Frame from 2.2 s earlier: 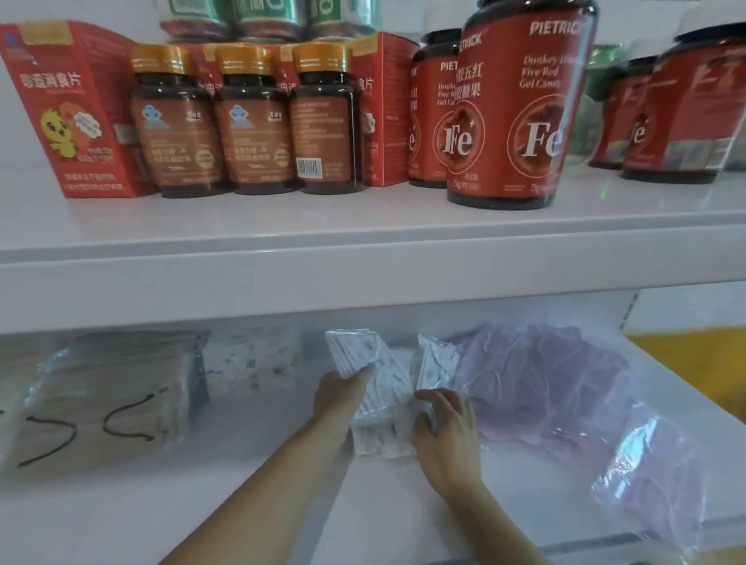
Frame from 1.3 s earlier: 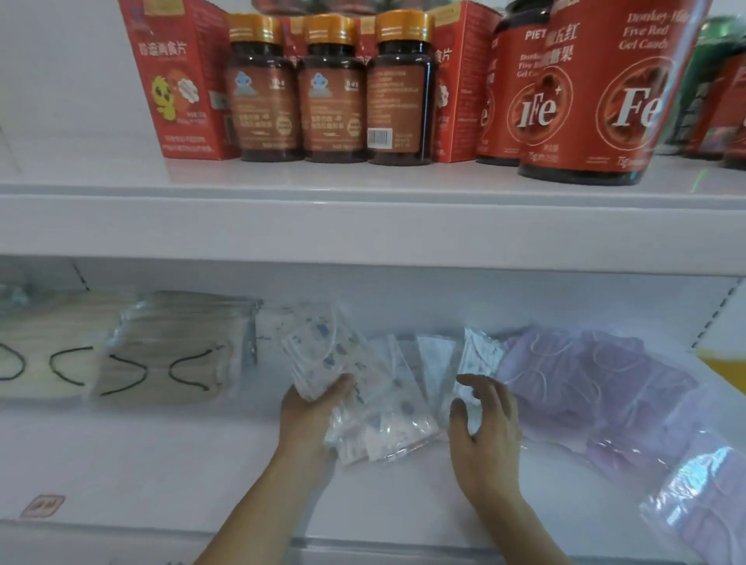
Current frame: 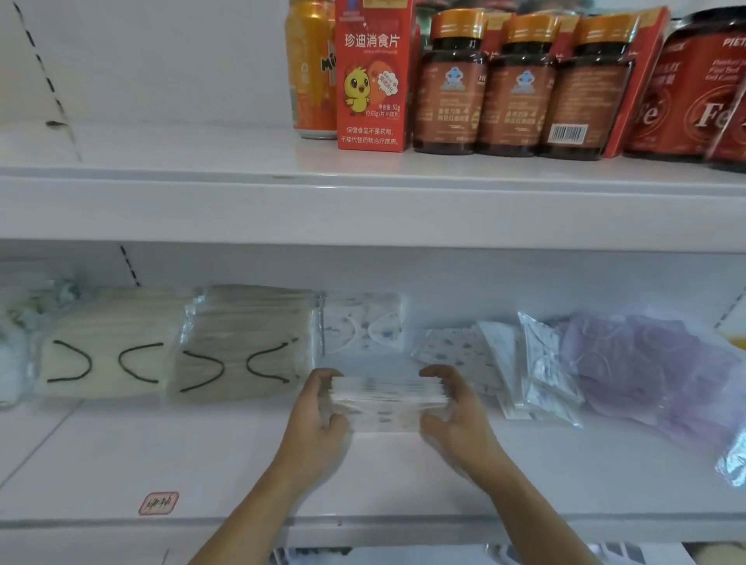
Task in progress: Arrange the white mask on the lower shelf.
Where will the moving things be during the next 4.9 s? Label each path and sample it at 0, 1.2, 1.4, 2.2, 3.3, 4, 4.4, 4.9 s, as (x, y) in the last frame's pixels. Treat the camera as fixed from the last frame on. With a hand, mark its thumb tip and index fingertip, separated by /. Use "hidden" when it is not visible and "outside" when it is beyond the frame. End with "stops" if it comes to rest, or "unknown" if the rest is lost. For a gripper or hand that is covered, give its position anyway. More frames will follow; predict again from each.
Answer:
bunch of white patterned mask packets: (386, 403) (368, 341) (369, 337) (358, 339) stops
bunch of white patterned mask packets: (472, 361) (472, 361) (472, 361) (472, 361) (471, 347) (476, 347) (441, 384) (411, 382)
bunch of white patterned mask packets: (545, 370) (545, 370) (545, 370) (545, 370) (550, 348) (549, 346) (531, 376) (505, 355)
left hand: (332, 425)/(346, 388) (369, 412)/(378, 398) (371, 405)/(374, 393) (393, 404)/(392, 387) (522, 344)/(480, 349) (540, 366)/(488, 332) (508, 395)/(462, 353) (478, 399)/(458, 370)
right hand: (429, 424)/(424, 379) (397, 346)/(407, 328) (396, 342)/(415, 314) (500, 392)/(505, 348) (544, 394)/(532, 367) (561, 394)/(562, 359) (566, 383)/(558, 357) (493, 382)/(515, 343)

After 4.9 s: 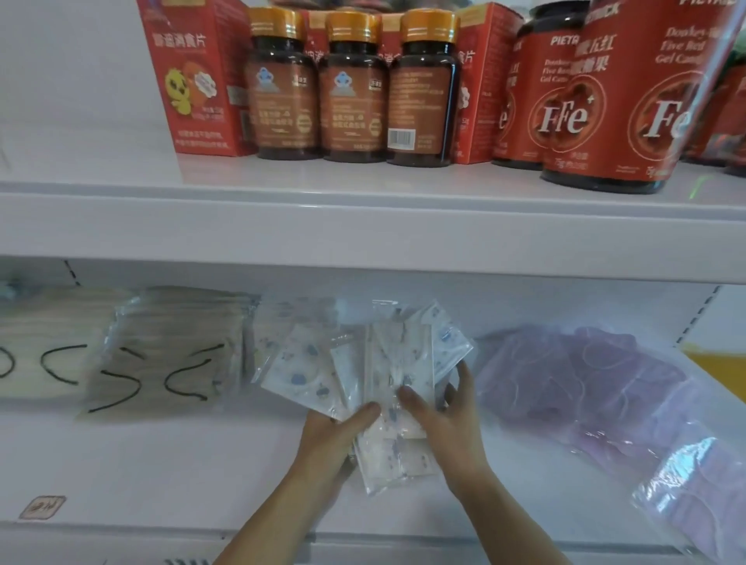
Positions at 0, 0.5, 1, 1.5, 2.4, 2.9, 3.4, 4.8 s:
bunch of white patterned mask packets: (344, 390) (328, 380) (335, 394) (285, 390) (265, 373) (264, 377) (256, 372) (265, 410)
bunch of white patterned mask packets: (414, 367) (411, 360) (412, 366) (443, 380) (407, 389) stops
left hand: (381, 413)/(370, 381) (357, 389)/(353, 373) (372, 405)/(362, 381) (306, 412)/(298, 384) (258, 393)/(254, 359) (265, 376)/(248, 342) (265, 402)/(268, 370) (250, 434)/(243, 371)
right hand: (401, 394)/(431, 354) (389, 387)/(397, 369) (394, 384)/(389, 383) (443, 374)/(490, 359) (297, 396)/(317, 350) (298, 397)/(321, 351) (296, 403)/(314, 363) (319, 433)/(333, 382)

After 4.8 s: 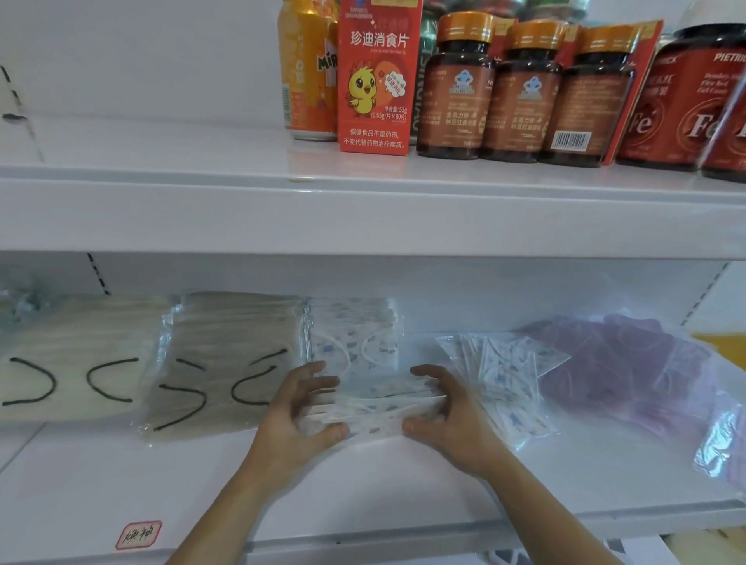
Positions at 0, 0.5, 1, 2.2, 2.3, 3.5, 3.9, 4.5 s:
bunch of white patterned mask packets: (373, 410) (373, 411) (376, 415) (377, 416) (377, 418) (366, 360) (361, 363) (354, 361)
left hand: (352, 436)/(330, 374) (348, 433)/(336, 370) (346, 427)/(328, 353) (327, 438)/(324, 371) (330, 441)/(336, 378) (313, 434)/(317, 423) (351, 433)/(356, 409) (351, 434)/(351, 404)
right hand: (408, 430)/(414, 379) (407, 421)/(419, 363) (388, 349)/(377, 338) (399, 445)/(423, 373) (397, 448)/(414, 376) (394, 367)/(408, 338) (384, 362)/(405, 324) (402, 321)/(402, 319)

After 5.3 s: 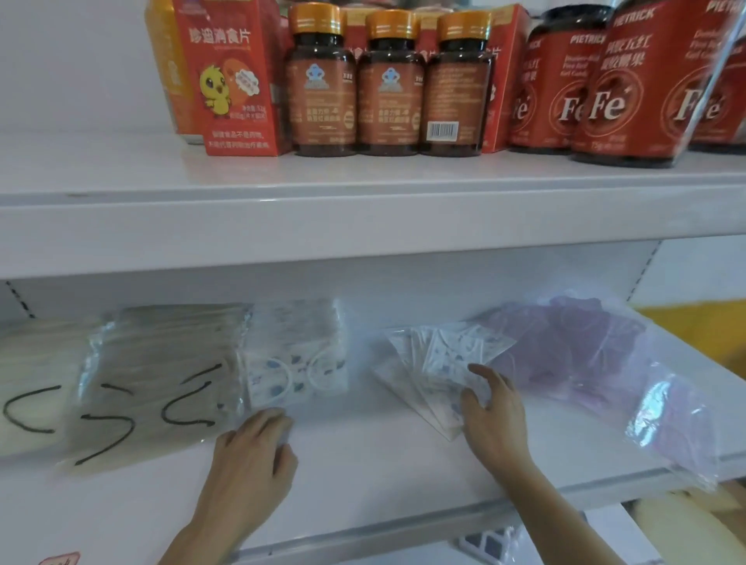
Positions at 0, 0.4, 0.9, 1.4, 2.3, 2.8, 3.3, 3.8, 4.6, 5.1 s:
bunch of white patterned mask packets: (441, 370) (441, 370) (457, 345) (429, 359) (415, 403) (433, 394) (414, 408) (373, 412) (307, 377) (308, 383)
left hand: (284, 451)/(293, 433) (384, 446)/(379, 422) (453, 350)/(430, 352) (437, 385)/(425, 373) (428, 436)/(396, 358) (412, 417)/(377, 356) (395, 432)/(374, 373) (328, 430)/(326, 393) (263, 451)/(276, 434) (262, 456)/(267, 440)
right hand: (466, 395)/(467, 369) (453, 392)/(459, 360) (468, 383)/(450, 374) (484, 366)/(498, 344) (431, 398)/(402, 372) (478, 420)/(474, 364) (446, 432)/(450, 367) (408, 423)/(409, 380) (319, 381)/(333, 352) (349, 354)/(355, 334)

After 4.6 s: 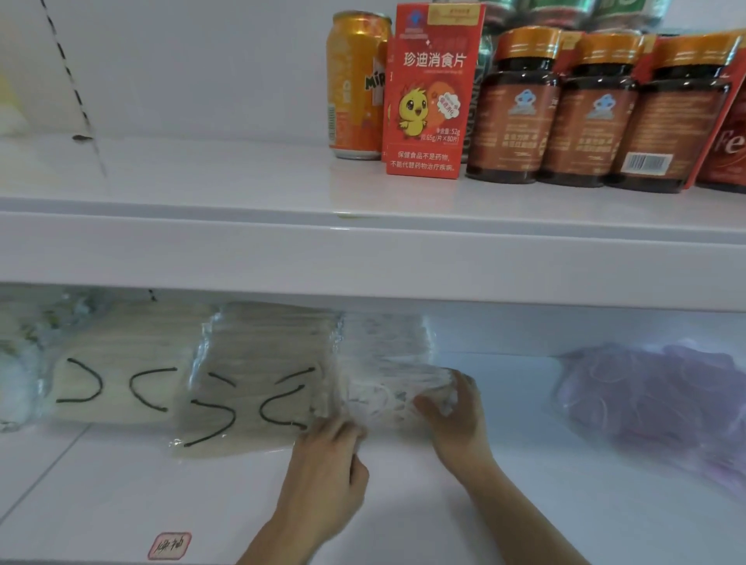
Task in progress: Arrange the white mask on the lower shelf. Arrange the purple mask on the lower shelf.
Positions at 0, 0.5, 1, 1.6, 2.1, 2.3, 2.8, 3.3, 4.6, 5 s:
bunch of white patterned mask packets: (396, 394) (394, 400) (386, 397) stops
bunch of purple mask packets: (612, 394) (612, 394) (612, 394) (612, 394) (612, 394) (612, 394) (612, 394) (612, 394) (612, 394) (640, 400)
left hand: (355, 465)/(367, 449) (351, 469)/(356, 453) (349, 462)/(355, 453) (345, 467)/(354, 459) (220, 488)/(223, 470) (227, 468)/(240, 436) (219, 462)/(238, 432) (212, 470)/(227, 451) (610, 417)/(590, 387) (637, 399)/(592, 379)
right hand: (413, 402)/(428, 373) (442, 377)/(447, 356) (447, 350)/(438, 344) (430, 410)/(436, 389) (303, 471)/(298, 453) (294, 457)/(296, 438) (305, 456)/(298, 441) (310, 458)/(302, 459) (737, 467)/(731, 443) outside

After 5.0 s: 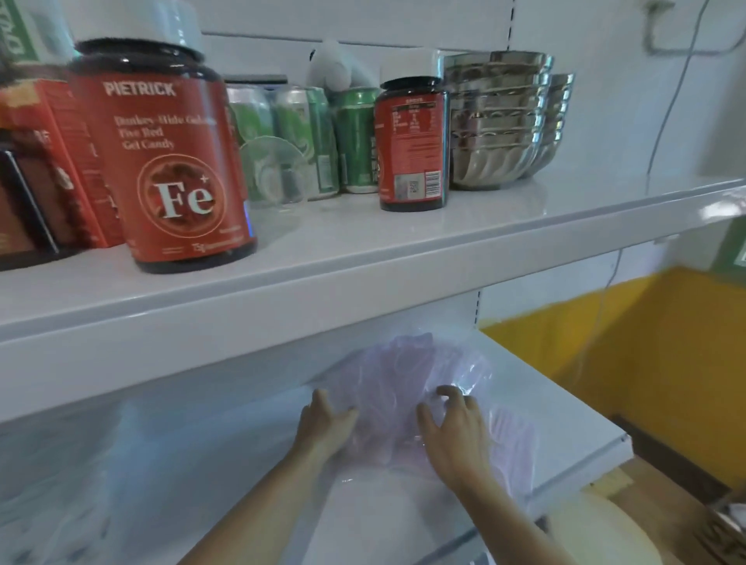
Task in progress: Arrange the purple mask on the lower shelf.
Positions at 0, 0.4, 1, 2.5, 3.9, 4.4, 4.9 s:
bunch of purple mask packets: (387, 396) (391, 386) (273, 435) (228, 475) (196, 521) (176, 528) (180, 532)
left hand: (356, 408)/(328, 398) (396, 413)/(374, 397) (281, 456)/(274, 448) (62, 513)/(106, 466) outside/(43, 510) outside/(25, 550) outside/(35, 541)
right hand: (423, 403)/(433, 392) (404, 406)/(417, 386) (299, 454)/(332, 392) (269, 488)/(262, 459) (260, 523)/(252, 480) (248, 518)/(227, 469) (253, 517)/(237, 464)

